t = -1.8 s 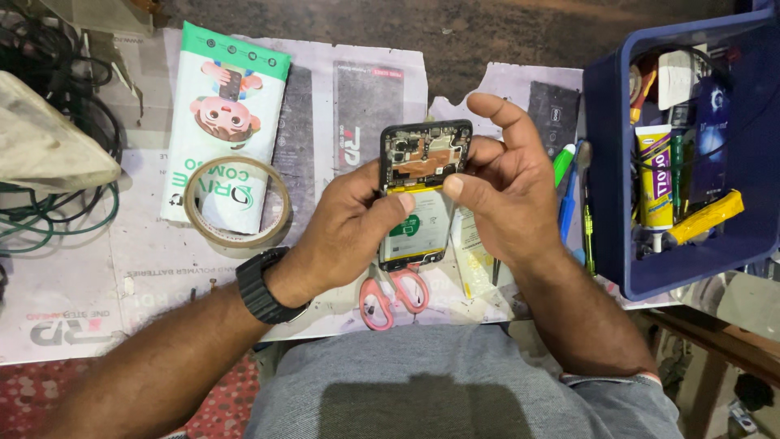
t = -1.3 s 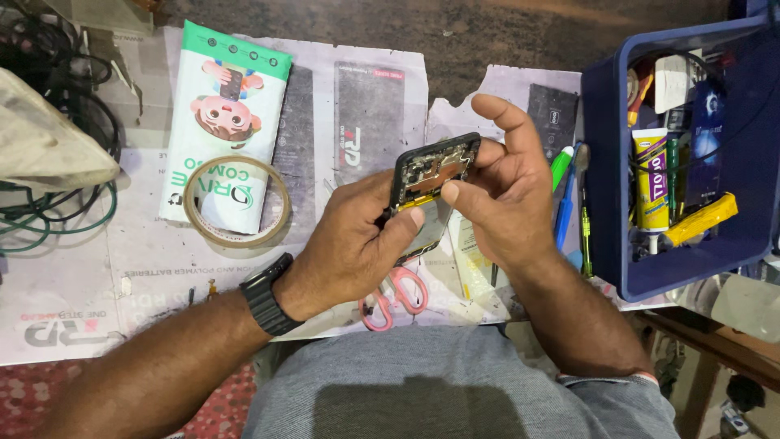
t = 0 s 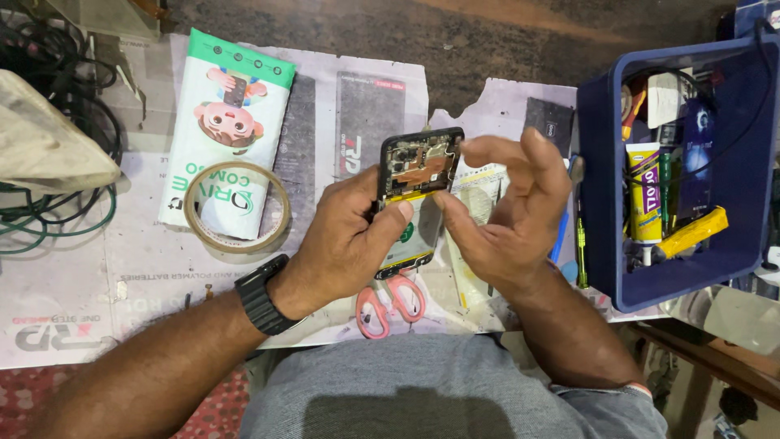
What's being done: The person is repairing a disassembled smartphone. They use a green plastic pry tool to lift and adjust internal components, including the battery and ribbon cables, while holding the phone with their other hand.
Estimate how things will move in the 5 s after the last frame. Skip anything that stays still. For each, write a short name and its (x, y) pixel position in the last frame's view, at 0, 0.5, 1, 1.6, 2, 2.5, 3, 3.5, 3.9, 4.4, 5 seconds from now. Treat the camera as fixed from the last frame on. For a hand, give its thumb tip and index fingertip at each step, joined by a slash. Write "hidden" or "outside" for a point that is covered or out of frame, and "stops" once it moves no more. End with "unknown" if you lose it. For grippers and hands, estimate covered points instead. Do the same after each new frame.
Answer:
opened smartphone: (414, 201) (385, 168) (387, 169) (409, 205) (415, 223) (402, 195) (377, 176) (371, 178) (363, 172) (378, 194) (369, 180)
white phone battery with yellow edges: (408, 229) (388, 208) (381, 210) (398, 241) (409, 251) (399, 228) (370, 222) (360, 233) (381, 223) (393, 256) (419, 231)
left hand: (399, 208)/(421, 178) (360, 167)/(388, 140) (368, 174)/(412, 147) (387, 201)/(434, 173) (402, 224)/(443, 196) (371, 172)/(432, 160) (350, 160)/(398, 139) (339, 163)/(391, 142) (329, 159)/(384, 141) (363, 176)/(405, 153) (344, 162)/(392, 134)
right hand: (436, 197)/(534, 129) (405, 221)/(457, 150) (416, 217)/(482, 147) (431, 201)/(506, 167) (426, 204)/(489, 146) (426, 206)/(495, 152) (389, 238)/(402, 221) (380, 246)/(381, 237) (376, 283)/(357, 279) (390, 243)/(425, 221) (437, 223)/(470, 150)

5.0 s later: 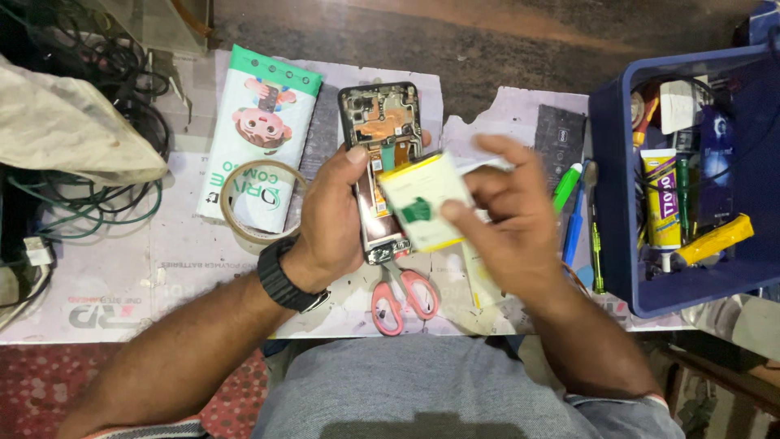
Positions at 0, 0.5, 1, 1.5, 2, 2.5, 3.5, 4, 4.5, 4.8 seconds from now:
opened smartphone: (385, 168) (411, 189) (418, 200) (421, 202) (423, 204) stops
white phone battery with yellow edges: (428, 202) (453, 205) (453, 205) (453, 205) (453, 205) (453, 205) hidden hidden hidden hidden
left hand: (363, 150)/(408, 127) (394, 184)/(425, 150) (402, 196)/(425, 160) (404, 199)/(427, 161) (408, 200)/(427, 169) (408, 215)/(427, 182) (407, 215)/(435, 175) (416, 214)/(434, 175) (414, 206)/(434, 173) (412, 206)/(434, 173)
right hand: (448, 210)/(481, 142) (477, 183)/(523, 121) (422, 186)/(452, 106) (421, 187)/(439, 110) (424, 190)/(439, 110) (427, 194)/(440, 110) (435, 195)/(446, 116) (430, 194)/(444, 116) stops

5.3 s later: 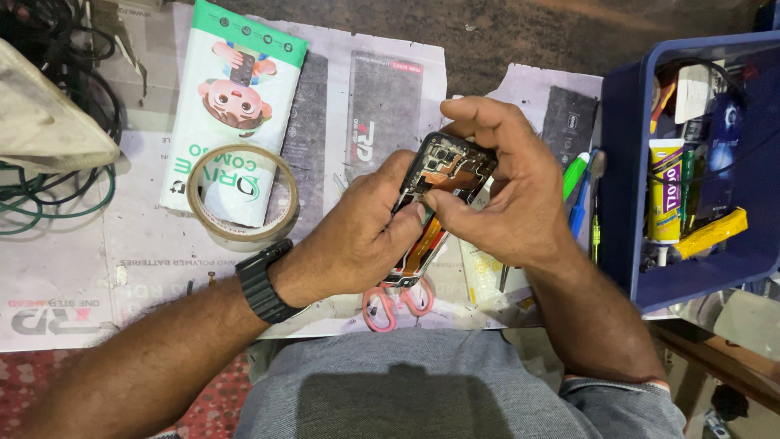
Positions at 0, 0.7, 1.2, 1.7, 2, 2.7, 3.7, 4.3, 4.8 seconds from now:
left hand: (416, 206)/(437, 171) (414, 213)/(436, 180) (412, 213)/(429, 182) (414, 208)/(430, 181) (413, 212)/(430, 184) (406, 219)/(433, 168) (406, 233)/(432, 142) (403, 230)/(433, 145) (403, 231)/(438, 150)

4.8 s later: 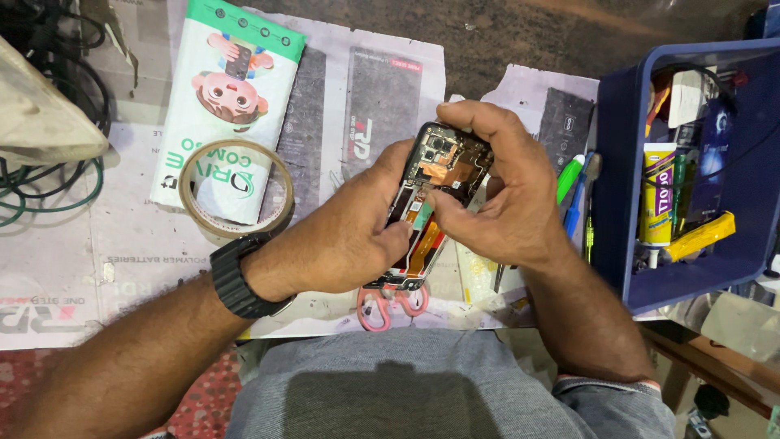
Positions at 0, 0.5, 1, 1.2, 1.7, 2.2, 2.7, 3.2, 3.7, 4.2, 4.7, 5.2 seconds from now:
opened smartphone: (428, 204) (428, 203) (430, 197) (430, 197) (428, 197) (425, 196) (426, 196) (427, 195) (429, 194) (427, 194) (421, 186) (418, 179)
left hand: (402, 227)/(439, 146) (402, 225)/(439, 148) (396, 219)/(429, 158) (396, 218)/(426, 159) (418, 193)/(427, 165) (410, 189)/(407, 173) (410, 188)/(410, 173) (407, 186)/(414, 171) (404, 186)/(412, 169) (404, 197)/(431, 156) (394, 204)/(429, 140) (394, 197)/(423, 124)
right hand: (431, 195)/(449, 114) (435, 193)/(446, 113) (434, 186)/(448, 113) (433, 187)/(446, 115) (429, 187)/(440, 116) (432, 194)/(442, 114) (445, 186)/(447, 114) (456, 180)/(450, 111) (463, 177)/(456, 109) (467, 176)/(476, 98) (433, 202)/(490, 70) (414, 222)/(493, 66)

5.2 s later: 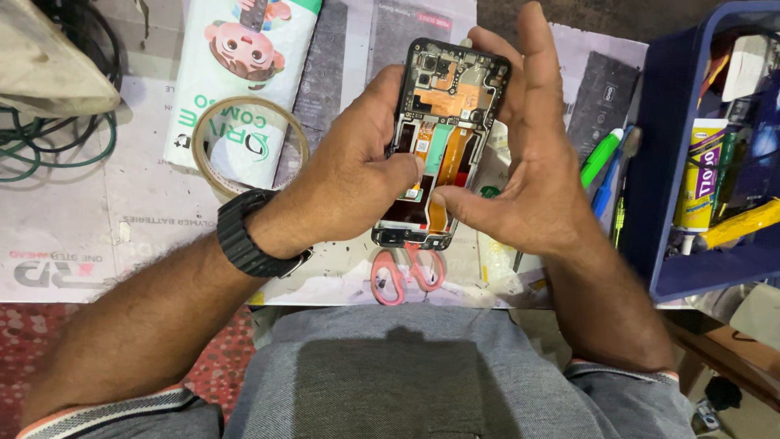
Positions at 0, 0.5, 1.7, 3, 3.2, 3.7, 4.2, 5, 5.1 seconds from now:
opened smartphone: (439, 144) (434, 147) (434, 140) (440, 140) (441, 140) (435, 146) (436, 152) (414, 127) (411, 124)
left hand: (412, 164)/(447, 84) (403, 166)/(448, 74) (406, 165)/(446, 77) (405, 160)/(451, 87) (406, 159)/(454, 85) (409, 151)/(452, 91) (417, 143)/(451, 103) (405, 147)/(422, 91) (399, 146)/(420, 90)
right hand: (431, 191)/(531, 14) (425, 200)/(538, 21) (421, 181)/(534, 18) (423, 176)/(540, 23) (423, 174)/(537, 20) (477, 143)/(651, 4) (452, 145)/(556, 40) (521, 226)/(561, 166) (503, 226)/(540, 161)

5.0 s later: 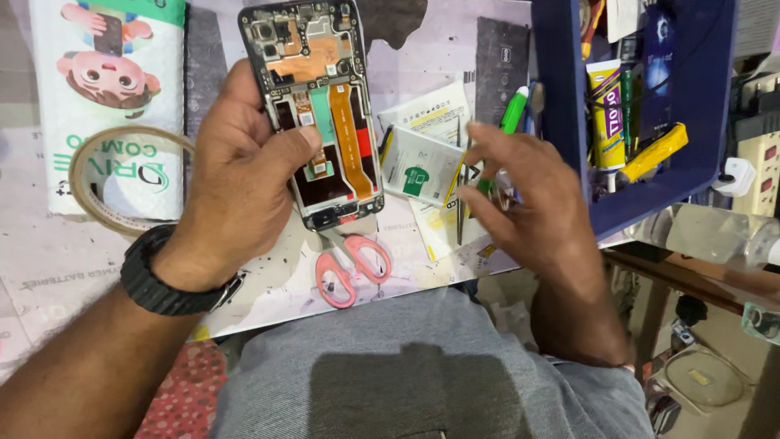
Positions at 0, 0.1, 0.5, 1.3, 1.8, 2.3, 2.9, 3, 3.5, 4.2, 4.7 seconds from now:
opened smartphone: (316, 112) (311, 110) (329, 118) (355, 125) (346, 123) (334, 117) (336, 114) (324, 110) (172, 55) (263, 61) (357, 135)
green plastic pry tool: (505, 134) (505, 134) (505, 134) (505, 134) (505, 134) (505, 134) (505, 134) (505, 134) (505, 134) (553, 144) (535, 127)
left hand: (312, 135)/(313, 73) (306, 135)/(310, 73) (323, 154)/(323, 60) (342, 173)/(328, 40) (336, 169)/(322, 36) (332, 166)/(321, 38) (333, 165)/(315, 50) (324, 148)/(304, 53) (188, 65)/(126, 22) (287, 126)/outside (346, 172)/(339, 48)
right hand: (456, 191)/(473, 122) (440, 196)/(453, 122) (414, 194)/(422, 105) (392, 162)/(454, 46) (492, 128)/(548, 49) (523, 171)/(570, 106) (497, 210)/(536, 152) (463, 236)/(490, 178) (341, 282)/(327, 212) (464, 195)/(514, 130) (518, 169)/(609, 94)

